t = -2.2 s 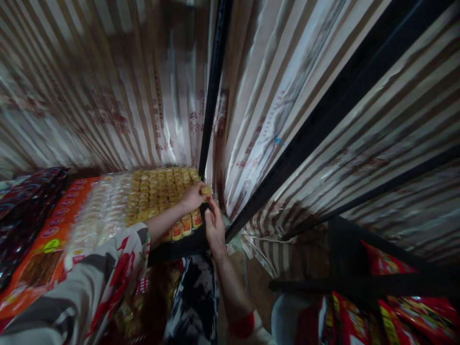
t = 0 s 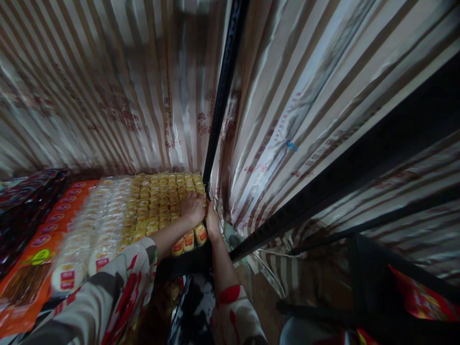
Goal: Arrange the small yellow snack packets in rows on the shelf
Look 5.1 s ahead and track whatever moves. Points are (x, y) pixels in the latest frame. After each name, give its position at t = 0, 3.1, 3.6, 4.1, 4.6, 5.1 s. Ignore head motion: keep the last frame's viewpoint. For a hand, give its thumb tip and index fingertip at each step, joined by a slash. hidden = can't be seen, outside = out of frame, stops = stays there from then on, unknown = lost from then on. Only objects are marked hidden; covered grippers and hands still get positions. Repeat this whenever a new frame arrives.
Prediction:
small yellow snack packet: hidden (134, 326) (157, 307) (181, 287) (206, 216) (210, 213)
left hand: (203, 206)/(204, 201) (128, 316)/(134, 307) (142, 322)/(145, 320) (175, 301)/(170, 294) (201, 217)/(203, 206) (209, 214)/(212, 209)
right hand: (212, 201)/(205, 197) (135, 312)/(137, 306) unknown

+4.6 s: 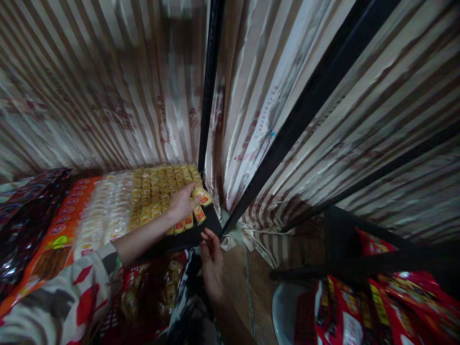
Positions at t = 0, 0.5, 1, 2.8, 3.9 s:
small yellow snack packet: (202, 196) (206, 196) (205, 201) (203, 206) (201, 200)
left hand: (198, 196)/(199, 188) (205, 196)/(208, 192) (204, 197)/(205, 191) (193, 222)/(201, 220) (185, 262)/(194, 262)
right hand: (204, 241)/(206, 231) (211, 214)/(211, 205) (210, 205)/(207, 200) (203, 217)/(207, 208) (198, 218)/(202, 213)

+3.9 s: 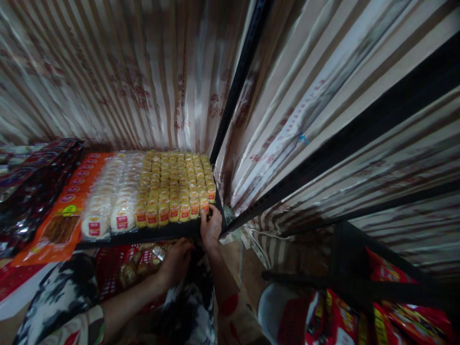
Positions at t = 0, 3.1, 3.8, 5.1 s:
small yellow snack packet: hidden (151, 252) (213, 198) (213, 195)
left hand: (188, 249)/(196, 251) (146, 253)/(147, 247) (213, 198)/(217, 188) (209, 216)/(214, 215)
right hand: (205, 209)/(209, 204) (162, 255)/(156, 259) (215, 224)/(218, 210) (213, 213)/(213, 202)

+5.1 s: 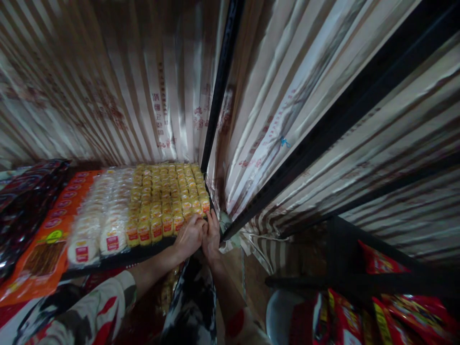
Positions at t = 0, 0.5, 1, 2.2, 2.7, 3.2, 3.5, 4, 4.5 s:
small yellow snack packet: hidden hidden hidden hidden hidden hidden (133, 282) (142, 285) (173, 245)
left hand: (202, 228)/(208, 225) (199, 241)/(207, 229) (197, 241)/(203, 226) (141, 284)/(146, 283) unknown
right hand: (207, 223)/(206, 212) (208, 223)/(205, 212) (209, 223)/(205, 213) (144, 274)/(139, 270) unknown

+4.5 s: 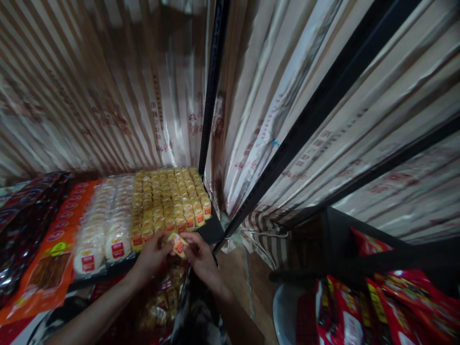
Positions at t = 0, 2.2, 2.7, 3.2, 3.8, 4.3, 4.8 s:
small yellow snack packet: (178, 245) (197, 170) (201, 170) (206, 173) (206, 171) (206, 171) hidden
left hand: (177, 240)/(173, 236) (195, 169)/(195, 167) (199, 169)/(200, 165) (206, 174)/(206, 172) stops
right hand: (183, 245)/(180, 237) (211, 179)/(197, 183) (206, 180)/(200, 179) (205, 181)/(201, 178) (208, 178)/(202, 178) (208, 177)/(204, 176) (218, 178)/(210, 179)

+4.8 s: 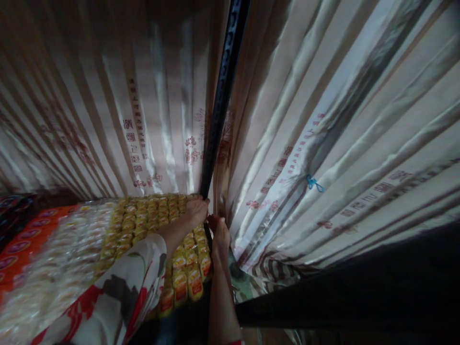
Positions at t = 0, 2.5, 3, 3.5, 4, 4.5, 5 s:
small yellow snack packet: hidden hidden hidden outside outside outside (165, 304)

